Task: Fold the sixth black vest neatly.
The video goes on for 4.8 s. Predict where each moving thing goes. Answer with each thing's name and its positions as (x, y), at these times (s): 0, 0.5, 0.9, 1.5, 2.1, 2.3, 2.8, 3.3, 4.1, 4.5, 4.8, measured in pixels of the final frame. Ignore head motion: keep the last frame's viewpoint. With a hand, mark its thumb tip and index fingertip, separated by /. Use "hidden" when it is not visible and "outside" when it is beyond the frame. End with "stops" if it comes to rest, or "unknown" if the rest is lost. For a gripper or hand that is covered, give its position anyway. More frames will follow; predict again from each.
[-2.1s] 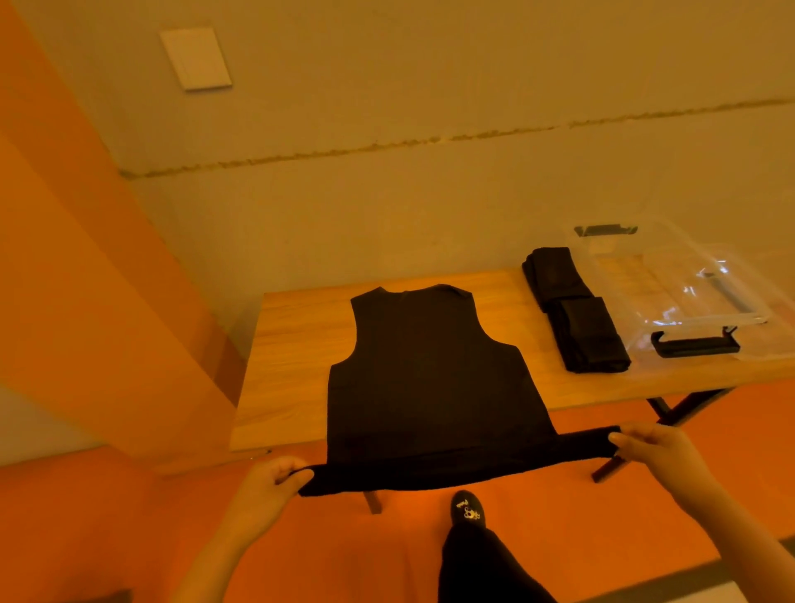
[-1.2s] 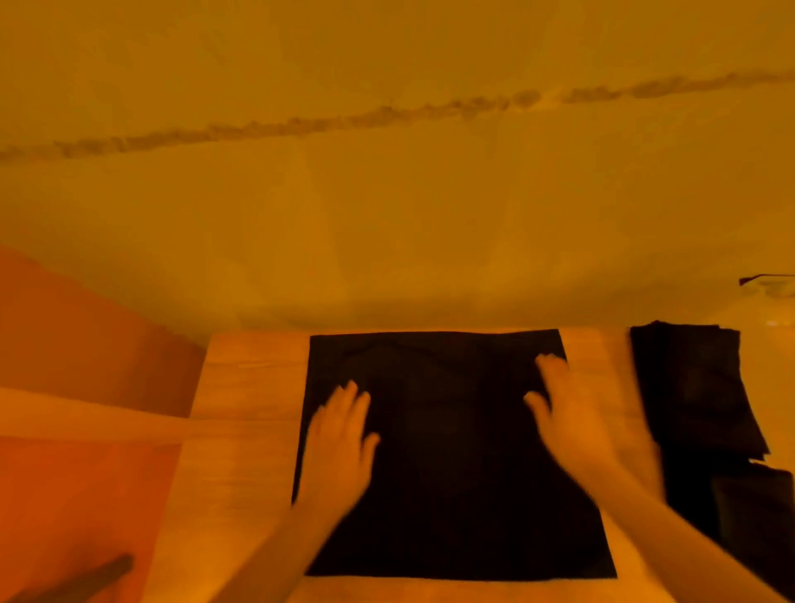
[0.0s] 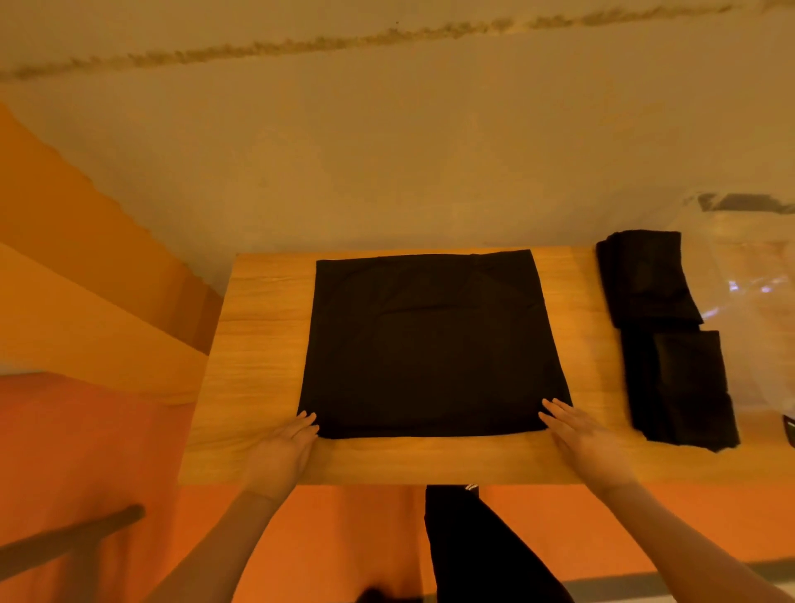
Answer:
black vest: (432, 348) (433, 345) (442, 320) (417, 304) (402, 538) (415, 495) (432, 343) (430, 330) (428, 343) (434, 373) (435, 390)
left hand: (294, 480)/(310, 448) (303, 408)/(307, 403) (280, 319)/(286, 334) (113, 153)/(141, 159) (35, 372)/(30, 398) (161, 337)/(159, 352) (316, 257)/(313, 261) (376, 287)/(363, 256) (379, 460)/(365, 409) (376, 500)/(368, 446) (335, 507)/(360, 475)
right hand: (561, 463)/(546, 428) (559, 449)/(548, 429) (585, 326)/(569, 324) (717, 195)/(709, 198) outside/(794, 374) (719, 321)/(691, 333) (534, 243)/(530, 244) (472, 280)/(482, 250) (484, 432)/(494, 394) (495, 475)/(507, 430) (548, 509)/(517, 464)

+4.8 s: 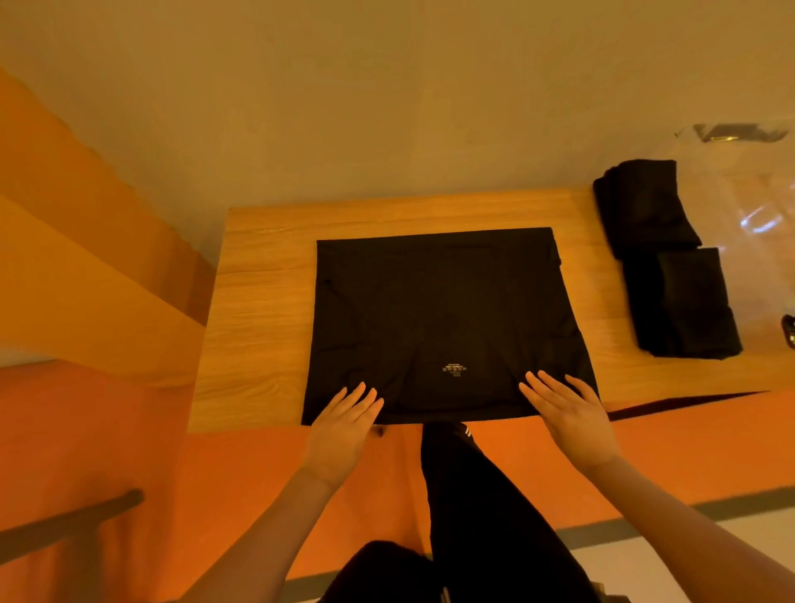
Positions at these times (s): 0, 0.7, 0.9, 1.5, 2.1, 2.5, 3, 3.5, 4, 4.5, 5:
black vest: (445, 326) (448, 290) (447, 273) (444, 271) (445, 268) (443, 265) (454, 274) (442, 293) (444, 298) (453, 323) (445, 280)
left hand: (351, 445)/(375, 411) (339, 301)/(345, 300) (333, 251)/(336, 252) (320, 237)/(312, 239) (380, 278)/(361, 251) (395, 271)/(359, 255) (433, 243)/(413, 209) (432, 315)/(433, 279) (434, 428)/(461, 407) (443, 399)/(449, 412) (403, 240)/(410, 242)
right hand: (562, 430)/(529, 391) (565, 297)/(553, 290) (550, 239)/(539, 236) (547, 216)/(547, 219) (529, 269)/(542, 251) (499, 247)/(493, 225) (494, 285)/(517, 258) (489, 394)/(484, 351) (521, 422)/(498, 382) (518, 401)/(505, 392) (486, 235)/(473, 232)

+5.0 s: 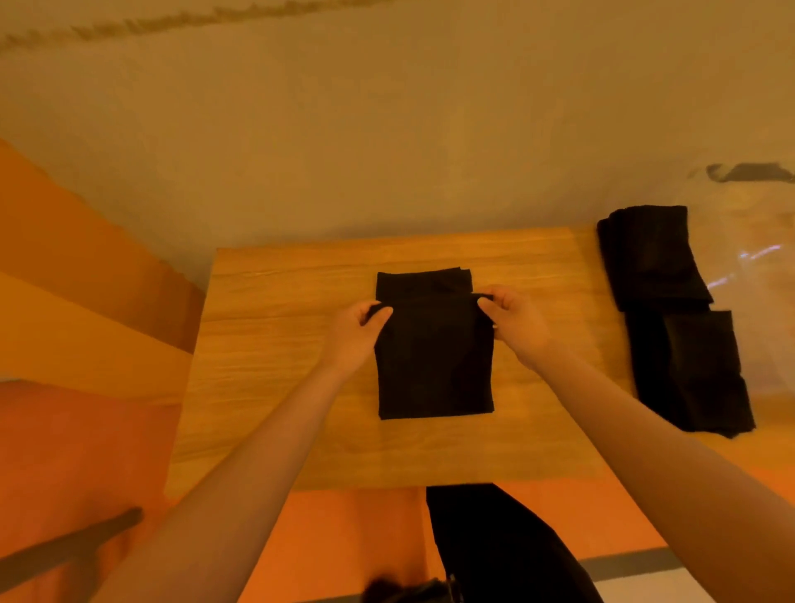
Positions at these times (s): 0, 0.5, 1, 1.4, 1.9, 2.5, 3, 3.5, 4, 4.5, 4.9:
black vest: (434, 348) (429, 332) (429, 328) (428, 332) (432, 350) (433, 338) (431, 335) (430, 338) (454, 329) (601, 228) outside
left hand: (389, 305)/(397, 306) (386, 270)/(382, 279) (401, 335)/(383, 305) (398, 397)/(400, 375) (394, 382)/(401, 374) (399, 324)/(388, 310) (433, 343)/(421, 316) (404, 329)/(361, 336) (451, 301)/(443, 287) (603, 176)/(613, 146) outside
right hand: (480, 297)/(465, 294) (461, 273)/(458, 265) (454, 318)/(468, 289) (463, 387)/(464, 379) (474, 380)/(466, 365) (468, 308)/(466, 291) (436, 343)/(435, 324) (450, 323)/(448, 288) (461, 317)/(472, 262) (604, 244)/(604, 223) outside

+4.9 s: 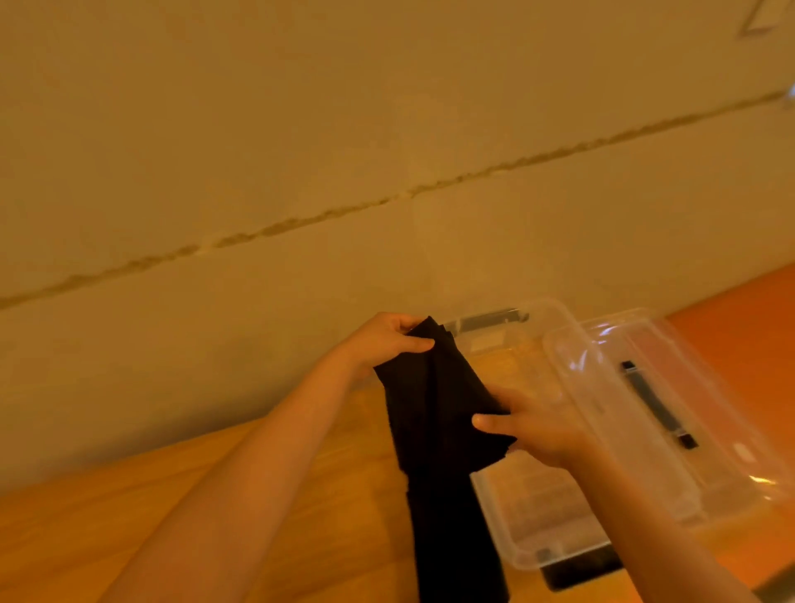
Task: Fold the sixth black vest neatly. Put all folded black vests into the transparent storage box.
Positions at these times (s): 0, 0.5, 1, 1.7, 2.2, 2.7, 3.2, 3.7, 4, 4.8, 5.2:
black vest: (445, 398) (487, 398) (483, 390) (478, 394) (478, 394) (480, 397) (480, 397) (480, 397) (480, 397) hidden hidden
stack of folded black vests: (453, 541) (453, 541) (453, 541) (453, 541) (453, 541) (453, 541) (439, 545) (393, 530) (405, 433) (491, 384) (479, 380)
left hand: (434, 344)/(443, 329) (494, 352)/(493, 348) (496, 397)/(472, 357) (478, 411)/(445, 374) (485, 418)/(442, 384) (431, 496)/(384, 479) (441, 507)/(426, 509) (379, 489)/(385, 477) (380, 395)/(393, 394) (465, 347)/(449, 358) (498, 360)/(486, 329)
right hand: (462, 414)/(450, 390) (506, 401)/(496, 395) (500, 408)/(512, 377) (484, 452)/(491, 400) (479, 449)/(467, 414) (460, 435)/(462, 389) (445, 545)/(450, 496) (387, 515)/(403, 447) (418, 438)/(416, 398) (507, 383)/(505, 367) (494, 385)/(498, 367)

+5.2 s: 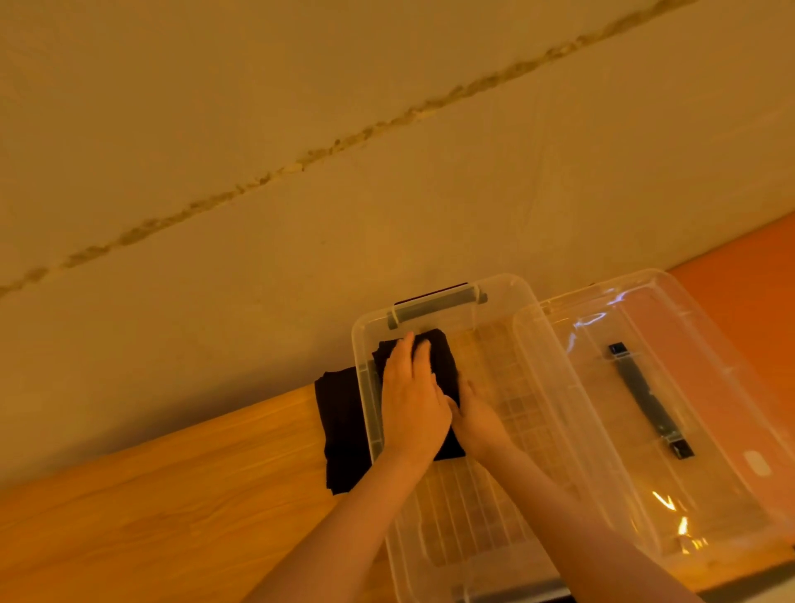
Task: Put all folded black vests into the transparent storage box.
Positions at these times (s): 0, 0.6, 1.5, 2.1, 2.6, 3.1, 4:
stack of folded black vests: (345, 426) (345, 426) (341, 416) (348, 415) (247, 418) (406, 354) (477, 374)
left hand: (433, 370)/(421, 330) (434, 378)/(422, 337) (293, 437)/(298, 429) (344, 395)/(353, 403) (219, 396)/(257, 388) (389, 335)/(414, 341) (467, 352)/(482, 361)
right hand: (440, 391)/(452, 363) (438, 415)/(438, 380) (328, 430)/(343, 389) (346, 439)/(345, 395) (231, 429)/(281, 345) (439, 404)/(432, 378) (513, 410)/(485, 385)

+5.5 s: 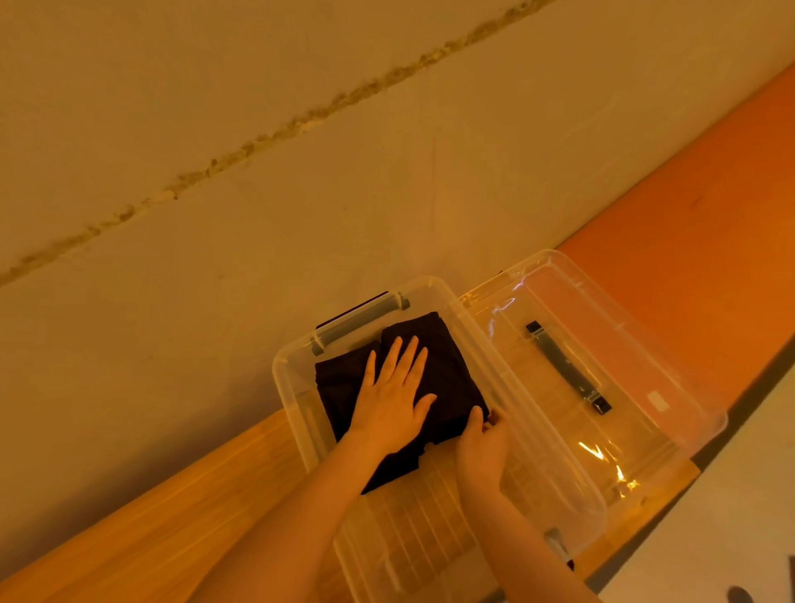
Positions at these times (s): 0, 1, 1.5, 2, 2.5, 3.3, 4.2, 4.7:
stack of folded black vests: (437, 375) (433, 378) (224, 494) stops
transparent storage box: (435, 448) (435, 448) (435, 448) (435, 472) (294, 532) (263, 496) (264, 505) (264, 505)
transparent box lid with handle: (568, 368) (568, 368) (568, 368) (568, 368) (568, 368) (568, 368) (583, 356) (623, 315)
left hand: (432, 388)/(420, 341) (392, 397)/(359, 358) (359, 397)/(329, 349) (308, 443)/(309, 434) outside outside (425, 497)/(380, 484) (414, 426)/(348, 387)
right hand: (476, 409)/(492, 401) (395, 363)/(401, 339) (390, 376)/(404, 331) outside/(339, 519) outside (353, 465)/(359, 399) (564, 448)/(546, 417) (669, 303)/(678, 319)

